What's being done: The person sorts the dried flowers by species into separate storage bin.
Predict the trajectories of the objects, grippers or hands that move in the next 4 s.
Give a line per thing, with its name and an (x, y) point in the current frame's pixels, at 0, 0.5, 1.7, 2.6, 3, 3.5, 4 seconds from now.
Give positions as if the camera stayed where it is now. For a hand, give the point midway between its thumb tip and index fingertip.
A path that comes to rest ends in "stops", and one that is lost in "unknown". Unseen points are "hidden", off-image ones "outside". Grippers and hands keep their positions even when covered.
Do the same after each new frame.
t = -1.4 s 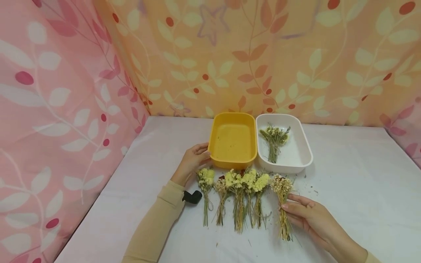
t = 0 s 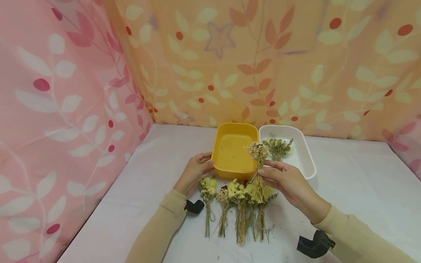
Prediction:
cream dried flower bunch: (259, 168) (251, 156) (234, 144) (230, 150) stops
right hand: (261, 165) (253, 153) (235, 143) (230, 149) (229, 151) (231, 152) (232, 146)

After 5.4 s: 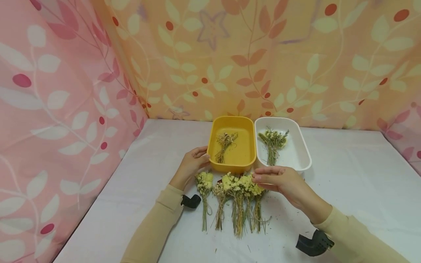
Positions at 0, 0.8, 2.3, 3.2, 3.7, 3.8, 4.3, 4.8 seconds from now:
right hand: (255, 176) (256, 195) (250, 205) (250, 203) (252, 201) stops

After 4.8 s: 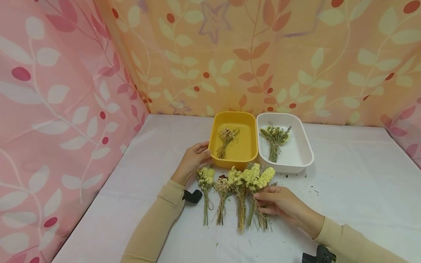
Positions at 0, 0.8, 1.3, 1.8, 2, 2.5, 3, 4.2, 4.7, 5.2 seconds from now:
yellow dried flower bunch: (253, 190) (254, 190) (261, 184) (267, 176) (269, 172) (276, 153) (276, 139) (270, 139) (267, 142) (267, 142)
right hand: (256, 198) (257, 197) (264, 191) (270, 183) (272, 179) (276, 158) (278, 140) (271, 138) (267, 143) (264, 145)

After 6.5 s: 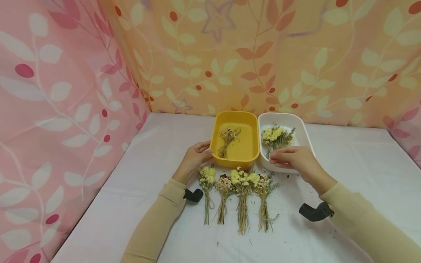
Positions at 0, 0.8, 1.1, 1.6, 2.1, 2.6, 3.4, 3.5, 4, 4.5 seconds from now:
right hand: (272, 154) (271, 174) (270, 182) (270, 192) (266, 200) (265, 197) (262, 194) (262, 194) (263, 194) (270, 193)

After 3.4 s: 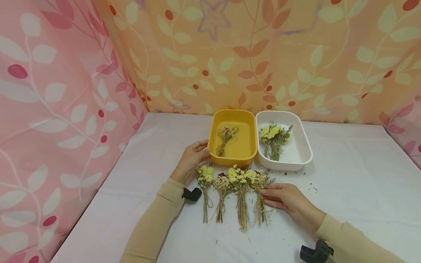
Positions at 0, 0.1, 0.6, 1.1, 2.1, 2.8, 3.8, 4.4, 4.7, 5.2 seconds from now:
cream dried flower bunch with red bloom: (260, 195) (260, 195) (261, 195) (266, 193) (271, 189) (261, 167) (243, 135) (230, 130) (227, 131) (225, 135)
right hand: (260, 192) (260, 192) (261, 192) (268, 191) (272, 187) (262, 166) (243, 134) (233, 127) (229, 127) (224, 133)

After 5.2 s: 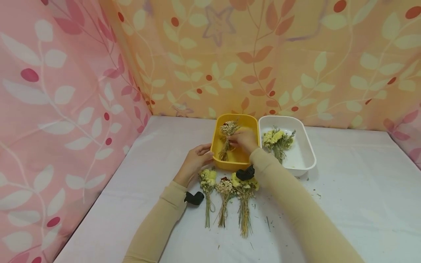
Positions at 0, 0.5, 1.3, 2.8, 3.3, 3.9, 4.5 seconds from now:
right hand: (227, 137) (228, 138) (232, 137) (246, 173) (247, 186) (245, 197) (244, 199)

